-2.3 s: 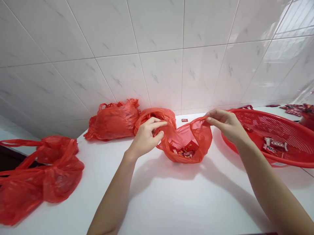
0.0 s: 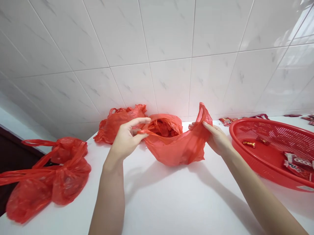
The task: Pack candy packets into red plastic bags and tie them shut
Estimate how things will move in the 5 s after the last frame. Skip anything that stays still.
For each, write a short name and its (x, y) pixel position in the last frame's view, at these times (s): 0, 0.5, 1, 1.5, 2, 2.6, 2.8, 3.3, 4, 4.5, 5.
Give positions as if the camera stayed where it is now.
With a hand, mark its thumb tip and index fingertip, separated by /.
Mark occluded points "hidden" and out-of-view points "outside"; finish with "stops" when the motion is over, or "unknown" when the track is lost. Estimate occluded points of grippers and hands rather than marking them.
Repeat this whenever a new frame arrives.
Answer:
red plastic bag of candy: (178, 147) (180, 151) (181, 149) (185, 165) (186, 171) (184, 172) (184, 172) (177, 162) (185, 169) (180, 161) (178, 158)
left hand: (149, 132)/(150, 121) (158, 150)/(164, 134) (163, 127)/(165, 131) (164, 128)/(166, 134) (175, 137)/(180, 137) (177, 137)/(181, 143) (185, 144)/(181, 156) (182, 134)/(181, 145) (177, 136)/(179, 135) (172, 135)/(172, 134) (170, 134)/(170, 133)
right hand: (202, 120)/(193, 125) (200, 122)/(191, 127) (201, 122)/(194, 128) (195, 128)/(191, 138) (183, 137)/(189, 148) (189, 147)/(182, 149) (190, 145)/(183, 146) (186, 144)/(185, 142) (194, 143)/(198, 147) (194, 149)/(198, 155) (198, 149)/(203, 155)

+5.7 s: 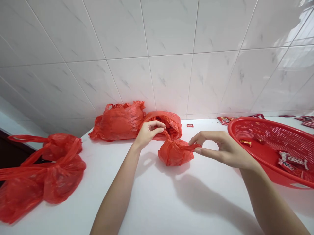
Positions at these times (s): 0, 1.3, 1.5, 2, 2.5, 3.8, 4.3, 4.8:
red plastic bag of candy: (176, 153) (180, 156) (180, 154) (180, 155) (181, 164) (191, 162) (101, 143) (92, 149)
left hand: (166, 129)/(166, 128) (173, 133)/(174, 131) (170, 137)/(171, 135) (167, 133)/(168, 127) (179, 136)/(179, 127) (197, 154)/(202, 144) (102, 128)/(99, 127) unknown
right hand: (195, 149)/(198, 154) (186, 142)/(182, 147) (187, 146)/(186, 152) (185, 142)/(188, 151) (178, 144)/(186, 155) (187, 143)/(186, 146) (208, 151)/(205, 150) (202, 174)/(200, 176)

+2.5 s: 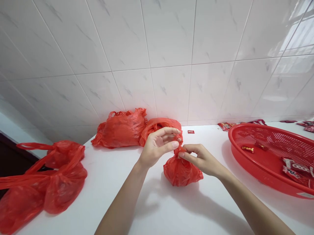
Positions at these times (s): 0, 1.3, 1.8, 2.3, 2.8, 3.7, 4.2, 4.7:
red plastic bag of candy: (182, 172) (192, 169) (105, 150) (96, 155) (87, 161) stops
red plastic bag: hidden hidden hidden hidden hidden hidden (203, 173) (204, 160)
left hand: (180, 143)/(180, 134) (198, 161)/(202, 151) (106, 135)/(104, 135) unknown
right hand: (179, 151)/(187, 162) (187, 150)/(186, 153) (209, 158)/(206, 157) (204, 182)/(203, 185) (203, 183)/(201, 189) (202, 180)/(198, 181) (206, 173)/(199, 172) (214, 165)/(209, 164)

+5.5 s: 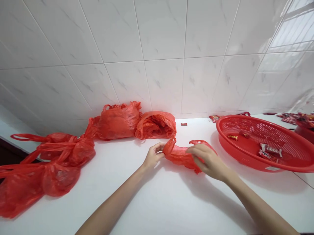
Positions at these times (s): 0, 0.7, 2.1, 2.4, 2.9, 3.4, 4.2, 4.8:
red plastic bag: (185, 157) (190, 158) (181, 159) (182, 158) (177, 154) (178, 153) (182, 158) (188, 161)
left hand: (167, 156)/(168, 148) (185, 165)/(193, 167) (169, 164)/(172, 165) (177, 162)/(178, 169) (160, 163)/(163, 158) (162, 164)/(166, 151) (160, 166)/(166, 163) (171, 169)/(168, 175)
right hand: (197, 155)/(189, 157) (192, 164)/(186, 152) (187, 159)/(192, 161) (185, 160)/(188, 162) (194, 159)/(190, 162) (201, 157)/(204, 167) (200, 167)/(195, 157) (202, 164)/(201, 162)

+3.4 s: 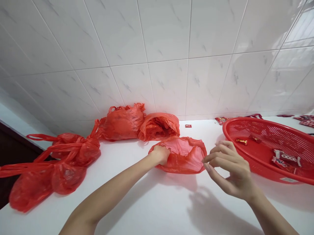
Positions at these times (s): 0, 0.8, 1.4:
red plastic bag: (181, 156) (185, 162) (191, 165)
left hand: (164, 167)/(169, 154) (162, 169)/(169, 166) (173, 173)/(169, 180)
right hand: (205, 163)/(207, 175) (204, 172)/(199, 161) (207, 169)/(205, 166)

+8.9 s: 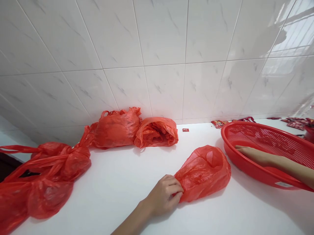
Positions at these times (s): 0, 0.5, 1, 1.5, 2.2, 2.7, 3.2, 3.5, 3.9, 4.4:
red plastic bag: (204, 174) (204, 174) (204, 174) (203, 176) (194, 175) (193, 176) (180, 161) (179, 162) (177, 163) (181, 164)
handful of candy packets: hidden hidden hidden (214, 150) (193, 179) (172, 167) (172, 167) (172, 167) (166, 172) (169, 168)
left hand: (179, 191)/(183, 200) (178, 192)/(182, 201) (178, 191)/(182, 200) (178, 188)/(184, 195) (170, 178)/(176, 182) (172, 182)/(176, 176) (157, 165)/(156, 151) (152, 170)/(158, 153) (157, 175)/(160, 160) (157, 167)/(159, 156)

